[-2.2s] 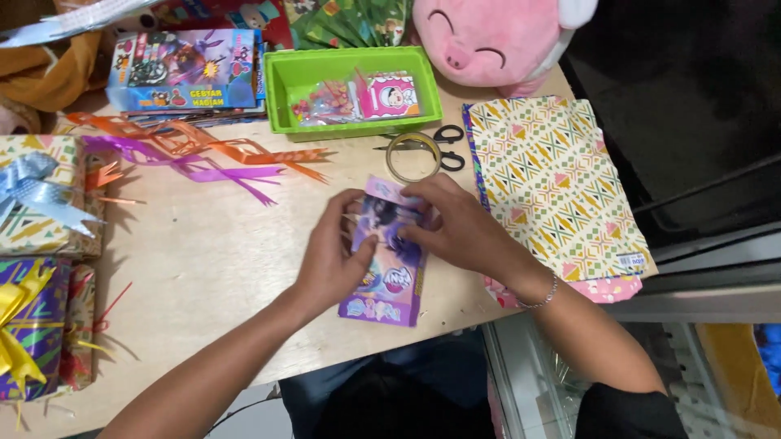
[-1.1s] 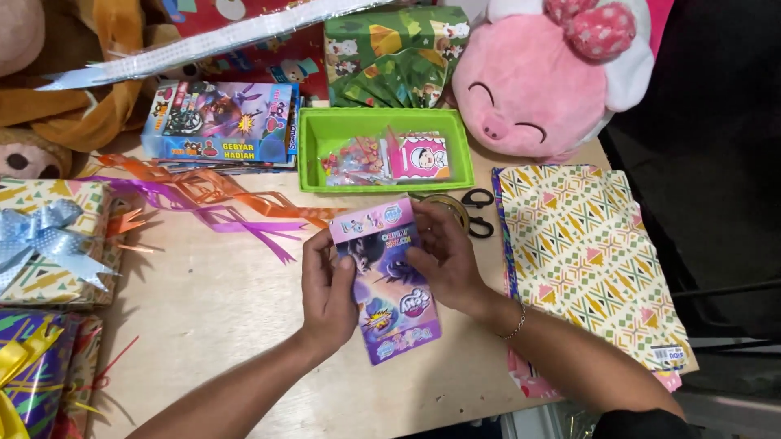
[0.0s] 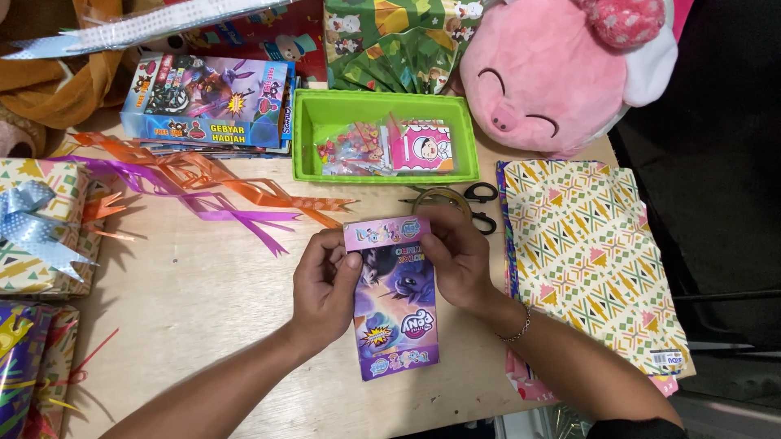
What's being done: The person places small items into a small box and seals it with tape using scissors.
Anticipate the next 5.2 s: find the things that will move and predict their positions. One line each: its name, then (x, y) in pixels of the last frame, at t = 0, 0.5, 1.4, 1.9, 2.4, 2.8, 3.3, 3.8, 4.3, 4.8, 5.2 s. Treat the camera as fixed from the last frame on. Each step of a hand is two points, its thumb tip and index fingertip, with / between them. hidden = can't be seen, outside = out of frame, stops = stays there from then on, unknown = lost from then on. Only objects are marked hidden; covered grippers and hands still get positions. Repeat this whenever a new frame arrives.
purple pony cardboard box: (392, 296) (392, 300) (379, 259) (380, 260) (379, 275) (380, 284) (381, 288) (404, 285) (407, 289) (406, 287) (396, 273)
left hand: (345, 255)/(351, 245) (344, 254)/(353, 244) (331, 207)/(335, 195) (339, 224)/(342, 200) (350, 230)/(359, 211) (355, 219)/(363, 208) (363, 223)/(372, 217) (386, 219)/(394, 212) (384, 230)/(394, 220) (382, 227)/(395, 215) (374, 216)/(384, 206)
right hand: (429, 234)/(422, 212) (426, 236)/(411, 235) (402, 212)/(398, 190) (400, 216)/(397, 186) (396, 221)/(392, 216) (401, 187)/(397, 195) (437, 182)/(426, 174) (440, 192)/(435, 178) (435, 181)/(432, 180) (436, 165)/(434, 165) (423, 170)/(424, 165)

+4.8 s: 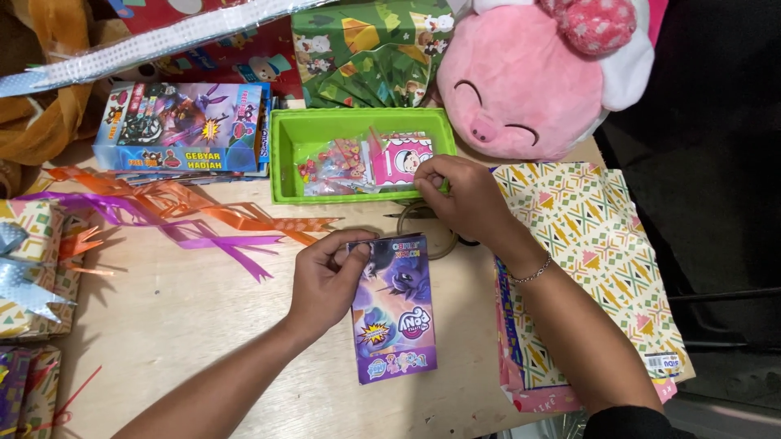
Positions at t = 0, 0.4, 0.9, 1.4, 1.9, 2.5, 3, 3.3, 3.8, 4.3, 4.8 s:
purple pony cardboard box: (393, 307) (379, 295) (376, 299) (378, 302) (376, 301) (375, 302) (375, 305) (376, 305) (375, 304) (374, 302) (378, 290)
left hand: (365, 246)/(377, 233) (354, 239)/(364, 226) (351, 240)/(359, 227) (351, 247)/(359, 228) (352, 248)/(360, 219) (351, 245)/(361, 222) (349, 247)/(359, 225) (344, 240)/(354, 218) (339, 236)/(349, 215) (333, 233)/(350, 223) (319, 225)/(347, 214)
right hand: (418, 179)/(416, 180) (402, 188)/(402, 182) (380, 225)/(372, 222) (381, 233)/(374, 235) (385, 238)/(371, 237) (387, 241)/(369, 242) (377, 237)/(362, 240) (385, 238)/(365, 242) (390, 234)/(361, 239) (401, 221)/(371, 241) (393, 257)/(370, 228)

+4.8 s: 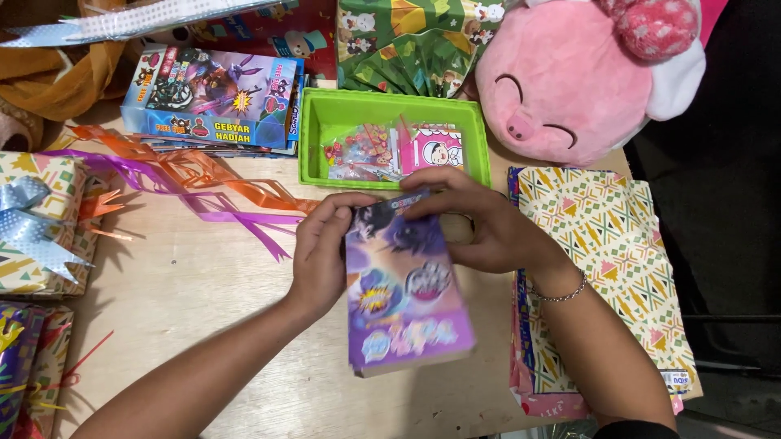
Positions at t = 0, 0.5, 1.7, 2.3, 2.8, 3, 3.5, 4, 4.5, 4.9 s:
purple pony cardboard box: (404, 280) (376, 222) (404, 234) (406, 233) (405, 229) stops
left hand: (348, 209)/(377, 200) (365, 244)/(353, 193) (384, 245)/(347, 221) (376, 235)/(357, 217) (376, 235)/(355, 213) (374, 242)/(349, 208) (379, 249)/(352, 193) (381, 260)/(373, 185) (374, 263)/(370, 198) (375, 258)/(367, 193)
right hand: (423, 248)/(404, 217) (426, 247)/(426, 219) (418, 235)/(452, 214) (475, 235)/(465, 231) (432, 217)/(437, 195) (426, 238)/(430, 194) (426, 250)/(424, 187) (434, 241)/(426, 194) (450, 177)/(451, 187) (443, 158)/(440, 152)

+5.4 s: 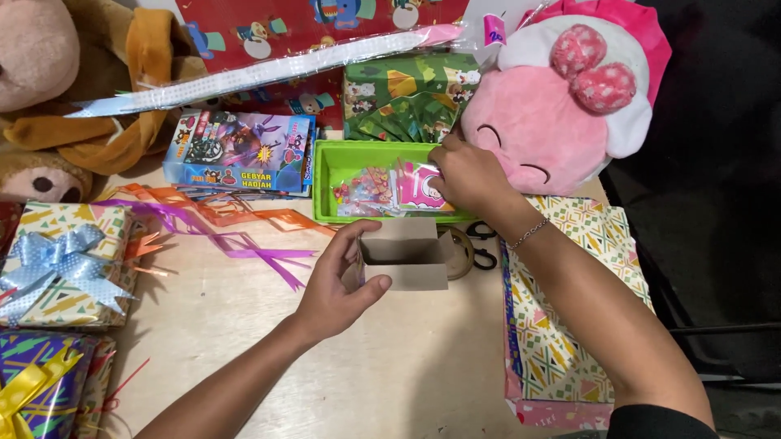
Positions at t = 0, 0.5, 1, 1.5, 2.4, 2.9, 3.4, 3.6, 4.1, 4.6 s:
pink cartoon envelope: (423, 187) (445, 162) (414, 186) (396, 214) (406, 203) (399, 231) (398, 234) (398, 235) (393, 235) (391, 250)
left hand: (382, 277)/(373, 227) (383, 276)/(372, 224) (384, 267)/(374, 215) stops
right hand: (431, 183)/(433, 163) (458, 172)/(473, 155) (429, 201)/(445, 135) (410, 208)/(389, 169) (424, 198)/(429, 168) (416, 205)/(410, 199) (415, 215)/(400, 202) (414, 215)/(401, 202) (410, 216)/(400, 206) (407, 226)/(400, 222)

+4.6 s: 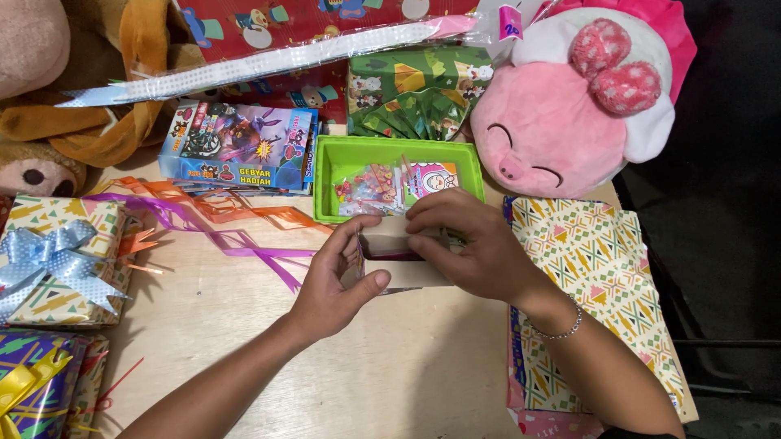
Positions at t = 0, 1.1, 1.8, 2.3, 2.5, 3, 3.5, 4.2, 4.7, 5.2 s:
purple pony cardboard box: (400, 256) (402, 250) (403, 262) (404, 276) (403, 277) (397, 284) (384, 286) (387, 277) stops
left hand: (388, 275)/(378, 219) (372, 269)/(364, 243) (377, 271)/(355, 227) (379, 276)/(389, 251) (395, 280)/(395, 253) (387, 277)/(397, 261) (367, 276)/(374, 265) (365, 271)/(373, 255) stops
right hand: (411, 235)/(403, 231) (420, 260)/(428, 240) (427, 259)/(437, 218) (421, 286)/(423, 265) (426, 276)/(423, 264) (429, 276)/(419, 269) (441, 230)/(428, 221) (433, 227)/(429, 225) (435, 214)/(432, 213) (413, 244)/(413, 243)

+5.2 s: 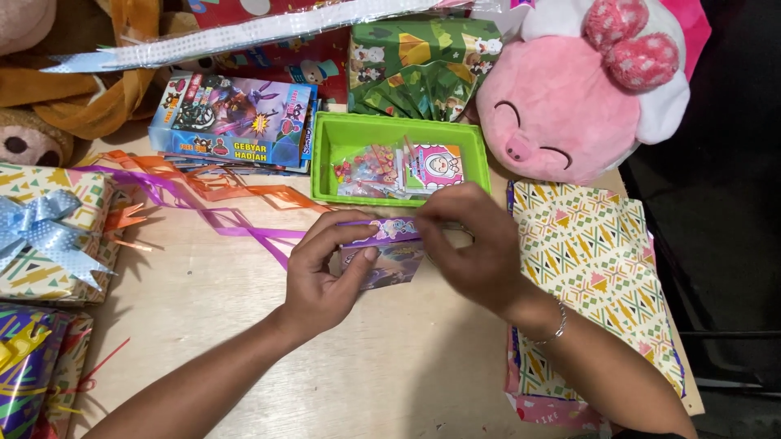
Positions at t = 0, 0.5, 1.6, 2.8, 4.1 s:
right hand: (418, 216)/(418, 214) (398, 235)/(391, 240) (405, 231)/(390, 237) (400, 238)/(387, 243) (408, 252)/(384, 250)

